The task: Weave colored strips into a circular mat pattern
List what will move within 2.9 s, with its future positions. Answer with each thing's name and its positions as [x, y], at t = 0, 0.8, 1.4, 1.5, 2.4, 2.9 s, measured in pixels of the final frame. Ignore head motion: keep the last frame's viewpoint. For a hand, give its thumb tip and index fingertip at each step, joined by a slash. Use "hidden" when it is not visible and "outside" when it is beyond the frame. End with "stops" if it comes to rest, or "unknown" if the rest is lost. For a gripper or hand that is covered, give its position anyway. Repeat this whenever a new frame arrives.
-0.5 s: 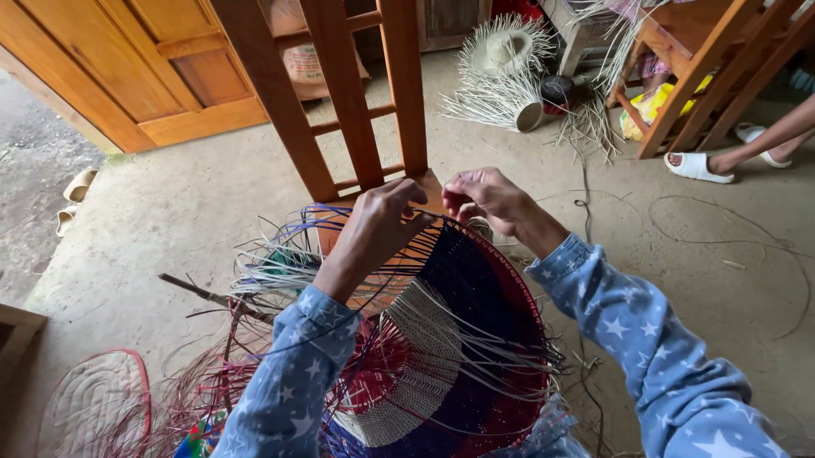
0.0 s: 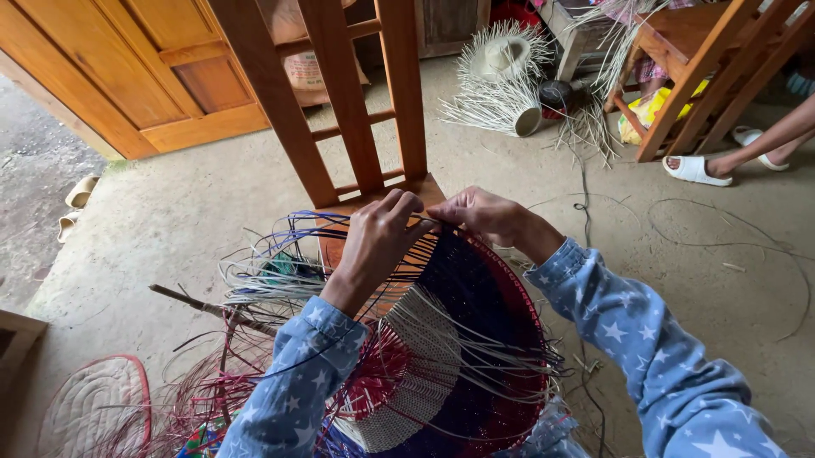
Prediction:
circular woven mat, red, navy and white: [427, 343] [423, 351] [422, 349] [423, 348] [422, 354] [414, 356]
thin dark weaving strip: [429, 214] [426, 217] [439, 191] [424, 189] [473, 153] [427, 188]
right hand: [435, 207]/[435, 224] [439, 193]/[434, 206] [507, 163]/[493, 165] [462, 201]/[449, 202] [526, 100]/[532, 92] [436, 211]/[429, 214]

